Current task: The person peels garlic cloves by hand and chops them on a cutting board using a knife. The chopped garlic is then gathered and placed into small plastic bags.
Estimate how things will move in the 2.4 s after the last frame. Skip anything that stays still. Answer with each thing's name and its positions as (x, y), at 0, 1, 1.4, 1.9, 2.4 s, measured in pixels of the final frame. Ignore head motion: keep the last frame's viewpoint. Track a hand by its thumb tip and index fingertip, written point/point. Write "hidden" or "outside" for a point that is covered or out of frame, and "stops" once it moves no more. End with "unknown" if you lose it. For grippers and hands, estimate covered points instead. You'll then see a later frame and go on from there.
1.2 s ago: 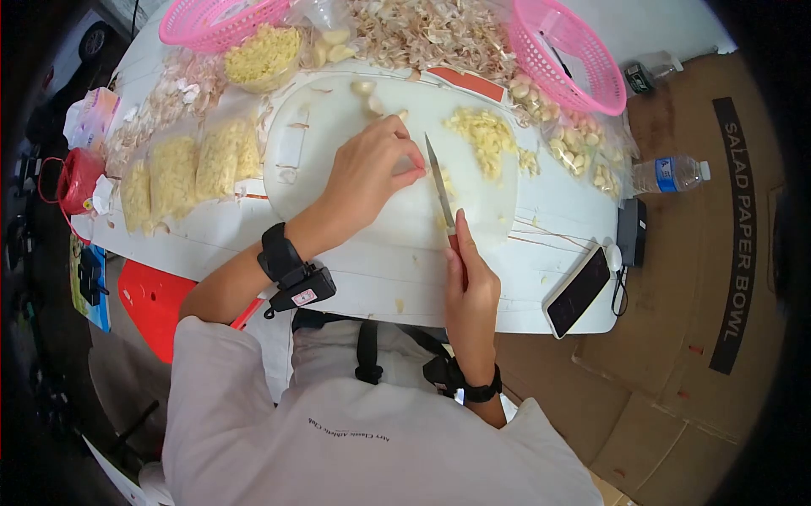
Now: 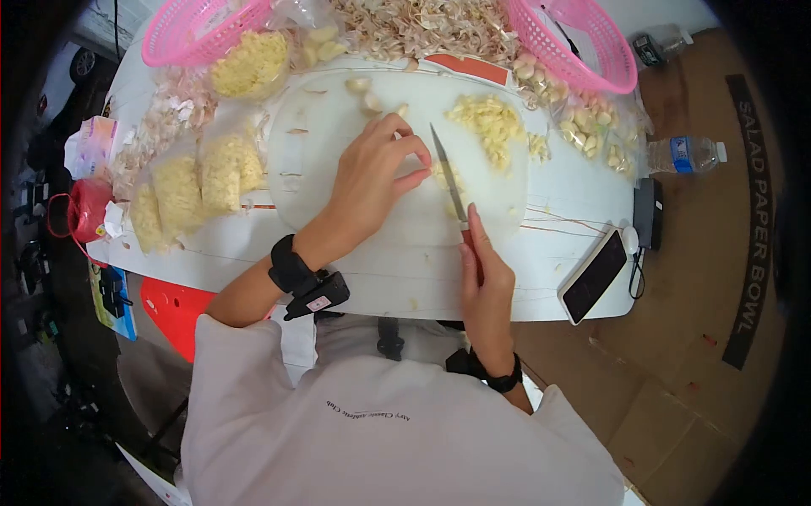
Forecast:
red-handled knife: (457, 202) (516, 210) (512, 198) (512, 191) (495, 196)
left hand: (420, 172)/(421, 162) (397, 134)/(413, 102) (401, 123)/(411, 90) (428, 133)/(434, 140) (448, 169)/(449, 158)
right hand: (465, 248)/(475, 204) (537, 247)/(540, 217) (521, 233)/(532, 203) (519, 227)/(531, 203) (502, 231)/(514, 205)

